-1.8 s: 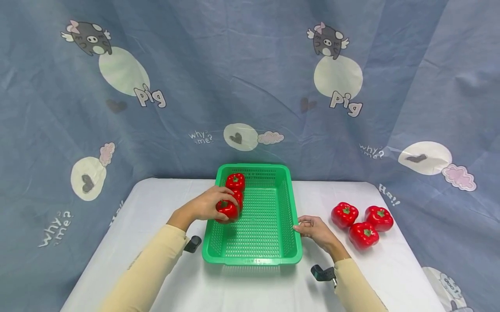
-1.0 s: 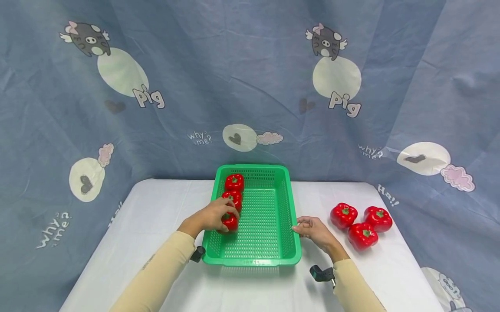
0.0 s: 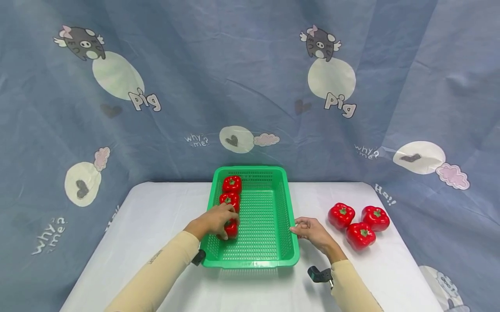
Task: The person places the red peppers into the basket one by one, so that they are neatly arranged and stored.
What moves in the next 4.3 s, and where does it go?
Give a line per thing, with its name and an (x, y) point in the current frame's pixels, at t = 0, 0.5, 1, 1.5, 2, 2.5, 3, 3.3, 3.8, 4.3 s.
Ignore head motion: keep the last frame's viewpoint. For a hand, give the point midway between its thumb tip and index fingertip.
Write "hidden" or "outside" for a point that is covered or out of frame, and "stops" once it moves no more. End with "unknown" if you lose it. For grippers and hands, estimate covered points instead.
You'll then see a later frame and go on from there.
left hand: (225, 232) (225, 232) (221, 224) (209, 219) (202, 217) stops

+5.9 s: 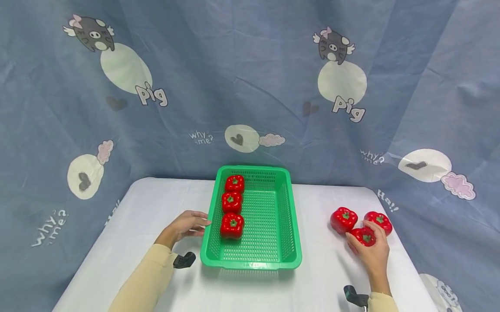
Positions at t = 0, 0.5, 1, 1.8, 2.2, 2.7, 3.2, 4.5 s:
red bell pepper: (362, 239) (362, 240) (362, 240) (364, 241) (364, 239) (363, 232) (348, 220) (306, 196)
right hand: (347, 226) (355, 233) (354, 237) (356, 237) (357, 235) (355, 231) (342, 217) (300, 194)

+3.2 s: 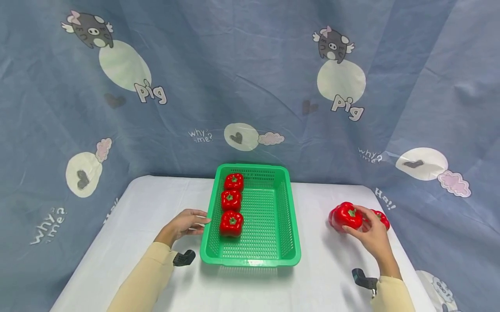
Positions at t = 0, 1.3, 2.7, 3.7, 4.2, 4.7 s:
red bell pepper: (347, 218) (306, 194) (276, 181) (269, 180) (262, 183) (260, 185)
right hand: (340, 215) (299, 193) (269, 180) (263, 177) (255, 182) (254, 184)

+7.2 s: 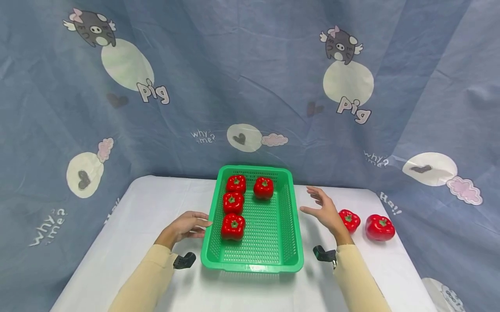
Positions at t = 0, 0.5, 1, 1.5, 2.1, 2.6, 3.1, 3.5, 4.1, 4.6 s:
red bell pepper: (348, 222) (348, 222) (348, 222) (346, 222) (346, 222) (345, 223) (341, 221) (336, 220) (330, 214) (325, 210)
right hand: (296, 197) (317, 201) (335, 206) (337, 212) (337, 216) (338, 218) (334, 216) (329, 215) (324, 209) (319, 205)

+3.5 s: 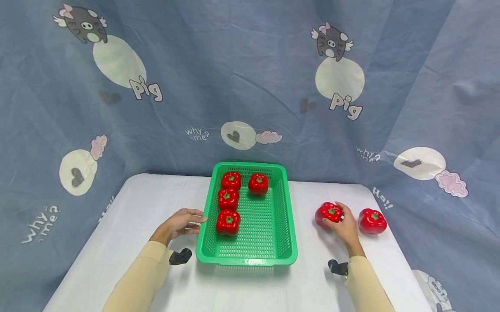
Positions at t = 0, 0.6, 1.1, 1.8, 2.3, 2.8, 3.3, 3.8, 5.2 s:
red bell pepper: (329, 215) (323, 209) (318, 205) (312, 198) (307, 194) (300, 193) (289, 190) (281, 189) (261, 196)
right hand: (323, 210) (318, 204) (313, 200) (306, 194) (301, 190) (293, 189) (281, 186) (274, 185) (254, 192)

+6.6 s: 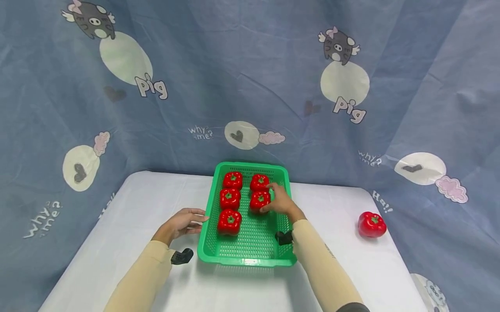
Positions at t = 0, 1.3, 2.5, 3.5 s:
right hand: (255, 197) (304, 193) (340, 202) (361, 215)

